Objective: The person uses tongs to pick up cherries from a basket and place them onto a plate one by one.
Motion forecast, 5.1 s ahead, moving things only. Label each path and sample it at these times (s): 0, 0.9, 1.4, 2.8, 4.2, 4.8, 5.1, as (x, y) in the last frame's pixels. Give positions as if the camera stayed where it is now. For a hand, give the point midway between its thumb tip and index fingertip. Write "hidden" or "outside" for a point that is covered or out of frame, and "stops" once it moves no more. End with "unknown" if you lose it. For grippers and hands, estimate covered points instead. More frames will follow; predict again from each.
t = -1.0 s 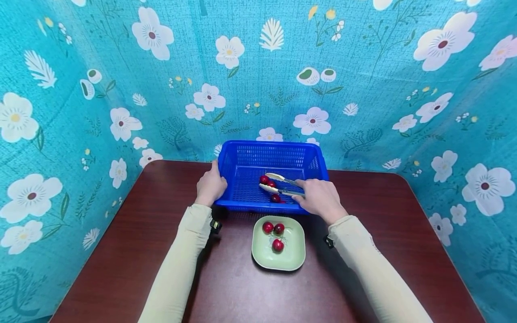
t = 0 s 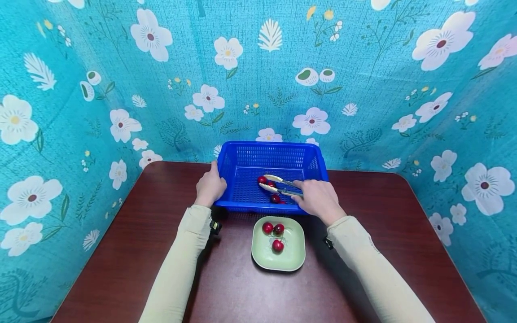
metal tongs with cream tips: (289, 188) (289, 188) (288, 186) (301, 188) (316, 204) (321, 219) (325, 222)
red cherry: (263, 180) (261, 177) (261, 177) (270, 173) (277, 184) (277, 198) (281, 202)
right hand: (298, 191) (298, 190) (298, 190) (318, 195) (335, 214) (341, 229) (347, 232)

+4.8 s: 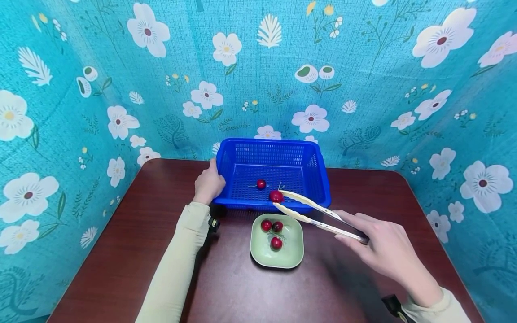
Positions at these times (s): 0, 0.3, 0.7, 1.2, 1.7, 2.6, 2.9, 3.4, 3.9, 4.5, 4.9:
metal tongs with cream tips: (320, 217) (324, 220) (331, 226) (333, 236) (333, 238) (324, 237) (323, 238) (323, 239) (325, 239) (328, 237) (327, 228)
red cherry: (276, 196) (280, 200) (285, 206) (286, 219) (289, 224) (288, 227) (287, 228) (286, 230) stops
right hand: (341, 227) (346, 230) (354, 237) (355, 246) (355, 247) (343, 245) (342, 245) (342, 246) (344, 246) (348, 244) (349, 235)

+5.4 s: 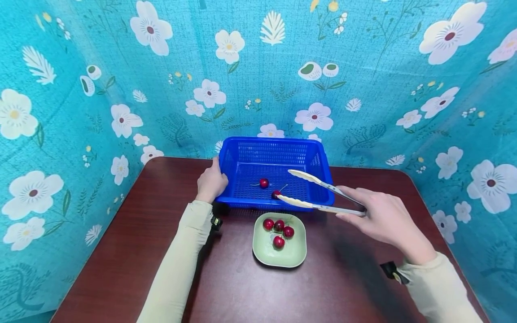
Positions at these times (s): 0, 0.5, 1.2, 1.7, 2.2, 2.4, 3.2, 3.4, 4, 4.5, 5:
metal tongs with cream tips: (324, 196) (306, 185) (295, 186) (291, 187) (290, 187) (290, 187) (292, 185) (294, 185) (303, 187) (311, 192) (316, 195)
red cherry: (264, 183) (264, 183) (264, 183) (264, 183) (263, 183) (263, 183) (264, 179) (266, 177) (271, 177) (278, 181) (281, 182)
right hand: (343, 202) (323, 189) (307, 188) (303, 188) (302, 189) (302, 189) (304, 188) (306, 188) (319, 192) (329, 198) (334, 202)

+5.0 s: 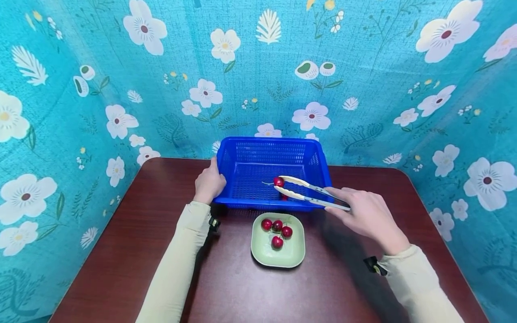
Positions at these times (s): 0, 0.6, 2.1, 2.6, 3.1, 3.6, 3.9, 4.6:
metal tongs with cream tips: (314, 195) (319, 201) (318, 224) (316, 230) (310, 236) (307, 238) (306, 238) (303, 240)
red cherry: (279, 182) (281, 188) (275, 213) (274, 220) (271, 227) (268, 231) stops
right hand: (332, 201) (338, 209) (338, 231) (335, 236) (328, 241) (323, 243) stops

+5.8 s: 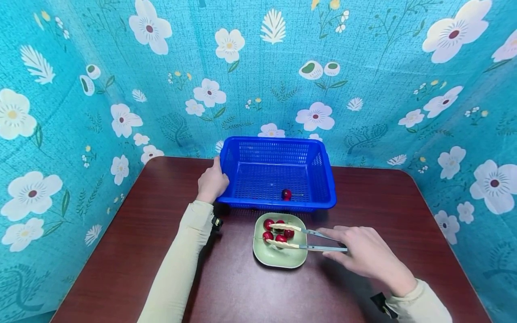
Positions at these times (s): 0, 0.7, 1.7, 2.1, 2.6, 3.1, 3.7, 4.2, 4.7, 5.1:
metal tongs with cream tips: (309, 240) (311, 232) (326, 193) (322, 190) (319, 190) (316, 192) stops
right hand: (325, 245) (329, 238) (341, 200) (340, 194) (336, 194) (332, 195) stops

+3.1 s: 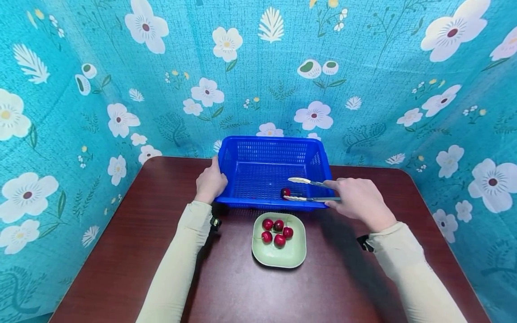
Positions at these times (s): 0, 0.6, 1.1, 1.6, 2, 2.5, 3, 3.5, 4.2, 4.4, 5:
dark red cherry: (286, 192) (286, 191) (286, 191) (286, 189) (285, 188) (283, 186) (282, 185) (281, 184) stops

